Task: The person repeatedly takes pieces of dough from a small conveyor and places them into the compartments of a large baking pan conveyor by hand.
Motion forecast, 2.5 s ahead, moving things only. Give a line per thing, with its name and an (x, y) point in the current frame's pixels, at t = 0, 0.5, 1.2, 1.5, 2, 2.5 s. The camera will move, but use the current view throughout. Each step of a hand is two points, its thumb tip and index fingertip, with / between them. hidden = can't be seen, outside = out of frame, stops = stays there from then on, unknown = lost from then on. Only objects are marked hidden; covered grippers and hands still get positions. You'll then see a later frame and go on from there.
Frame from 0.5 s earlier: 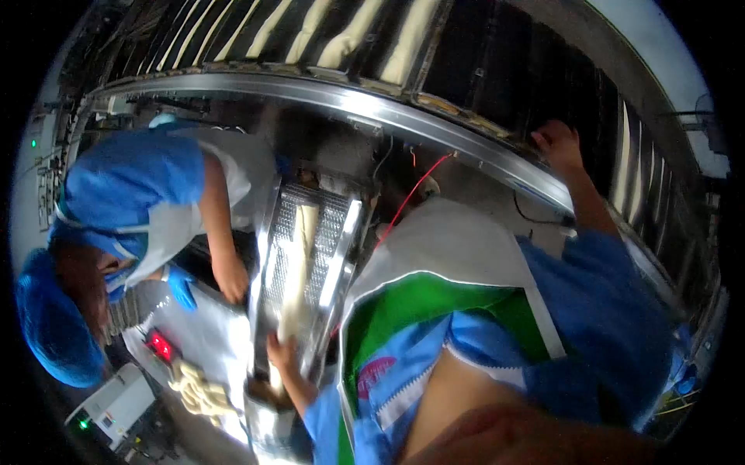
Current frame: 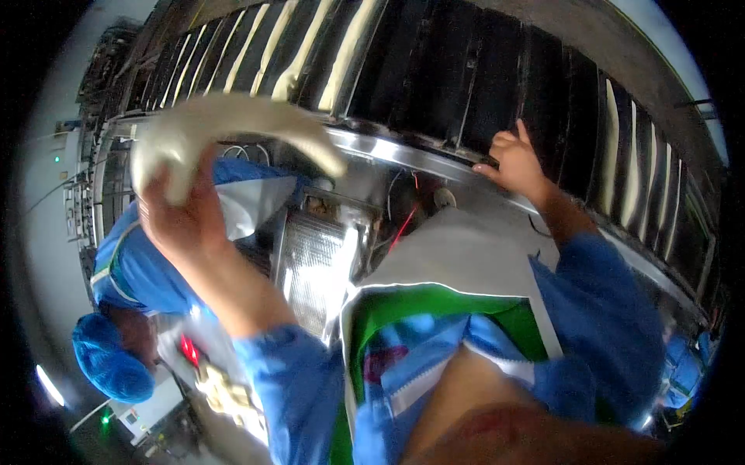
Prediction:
long pale dough strip: (227, 114) (375, 59) (355, 68) (350, 64) (334, 80) (334, 80)
left hand: (150, 179)/(157, 137) (321, 102)/(305, 99) (344, 107)/(330, 116) (342, 97)/(335, 95) (308, 201)/(300, 189) (305, 347)/(292, 345)
right hand: (479, 168)/(499, 159) (463, 185)/(477, 167) (442, 177)/(453, 160) (434, 179)/(443, 161) (433, 179)/(426, 153) (442, 141)/(442, 111)

